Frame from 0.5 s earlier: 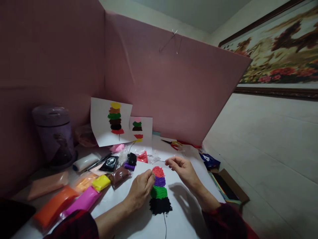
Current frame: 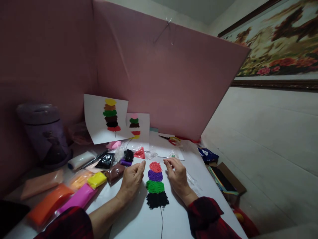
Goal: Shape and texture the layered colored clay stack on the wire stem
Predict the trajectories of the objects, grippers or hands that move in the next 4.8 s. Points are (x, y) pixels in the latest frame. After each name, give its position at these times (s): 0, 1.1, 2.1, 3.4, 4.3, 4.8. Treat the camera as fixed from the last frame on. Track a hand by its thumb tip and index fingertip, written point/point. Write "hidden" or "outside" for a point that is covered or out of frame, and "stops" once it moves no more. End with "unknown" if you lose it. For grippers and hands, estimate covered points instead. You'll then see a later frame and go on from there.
left hand: (145, 160)/(139, 175) (145, 161)/(144, 174) (145, 165)/(143, 173) (66, 116)/(24, 101) (65, 118)/(23, 103) (123, 145)/(120, 141)

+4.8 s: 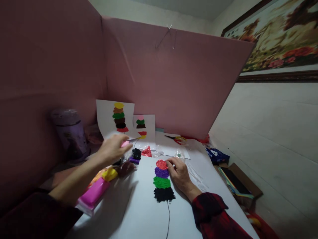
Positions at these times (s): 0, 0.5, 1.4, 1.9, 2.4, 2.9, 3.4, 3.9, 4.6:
larger bag of white clay: (97, 157) (97, 157) (97, 157) (102, 153) (122, 159) (149, 167) (150, 173) (140, 164) (94, 156)
left hand: (131, 143)/(128, 140) (114, 138)/(113, 141) (98, 140)/(101, 145) (100, 155)/(98, 158) unknown
right hand: (168, 161)/(166, 164) (170, 159)/(168, 163) (170, 160)/(168, 163) (170, 160)/(168, 164) (170, 160)/(168, 163) (162, 174)/(158, 174) (161, 175)/(160, 181) (162, 175)/(159, 179) (160, 176)/(157, 180)

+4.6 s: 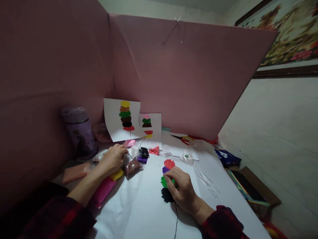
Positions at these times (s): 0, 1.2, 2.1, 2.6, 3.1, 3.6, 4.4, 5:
small zip bag of white clay: (134, 152) (145, 163) (170, 165) (165, 167) (158, 167) (157, 173) (162, 182) (160, 183)
left hand: (125, 155)/(131, 156) (138, 154)/(141, 159) (156, 166)/(155, 171) (161, 172)/(158, 178) (159, 176)/(158, 185) (158, 184)/(154, 197) (159, 185)/(156, 198) (165, 202)/(161, 163)
right hand: (168, 177)/(165, 181) (167, 178)/(164, 181) (176, 164)/(173, 166) (173, 166)/(170, 168) (163, 189)/(166, 174) (168, 188)/(163, 189) (168, 188)/(163, 192) (169, 182)/(170, 184)

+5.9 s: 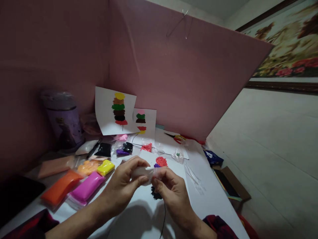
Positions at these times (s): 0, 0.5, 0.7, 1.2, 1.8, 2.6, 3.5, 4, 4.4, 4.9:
small zip bag of white clay: (143, 175) (149, 173) (148, 177) (143, 180) (140, 189) (142, 184) (141, 188) (141, 194) (140, 191) (141, 194)
left hand: (147, 174)/(148, 170) (143, 170)/(149, 173) (151, 182)/(152, 165) (149, 166)/(147, 171) (145, 167)/(142, 172) (145, 163)/(143, 174) (145, 165)/(144, 171) (145, 167)/(145, 173) stops
right hand: (152, 179)/(154, 184) (151, 177)/(147, 174) (158, 176)/(153, 171) (157, 187)/(146, 170) (143, 200)/(140, 189) (148, 197)/(143, 171) (144, 204)/(140, 177) (143, 208)/(143, 198) (142, 207)/(137, 179) (141, 213)/(140, 196)

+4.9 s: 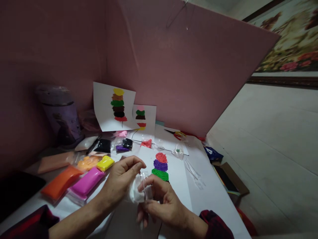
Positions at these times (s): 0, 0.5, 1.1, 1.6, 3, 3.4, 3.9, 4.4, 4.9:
small zip bag of white clay: (140, 189) (139, 192) (139, 182) (140, 175) (144, 178) (145, 183) (143, 181) (144, 183) (145, 187)
left hand: (144, 163)/(144, 169) (146, 165)/(145, 172) (143, 158)/(142, 167) (148, 162)/(142, 172) (147, 160)/(142, 175) (148, 163)/(141, 179) (147, 163)/(141, 177) (148, 164)/(142, 178) (148, 165)/(141, 181)
right hand: (140, 207)/(139, 191) (138, 206)/(133, 189) (140, 193)/(141, 182) (141, 191)/(143, 180) (145, 187)/(147, 180) (142, 193)/(142, 181) (145, 191)/(143, 178) (142, 195)/(147, 189) (138, 200)/(142, 191)

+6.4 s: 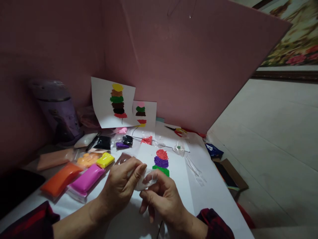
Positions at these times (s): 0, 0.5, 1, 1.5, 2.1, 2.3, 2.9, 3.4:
left hand: (143, 166)/(142, 178) (145, 160)/(140, 175) (149, 164)/(142, 180) (148, 158)/(140, 173) stops
right hand: (138, 194)/(144, 184) (140, 194)/(140, 183) (136, 204)/(146, 194) (142, 194)/(141, 182) (144, 190)/(143, 181) (143, 196)/(143, 183) (144, 198)/(143, 186) (144, 194)/(141, 186)

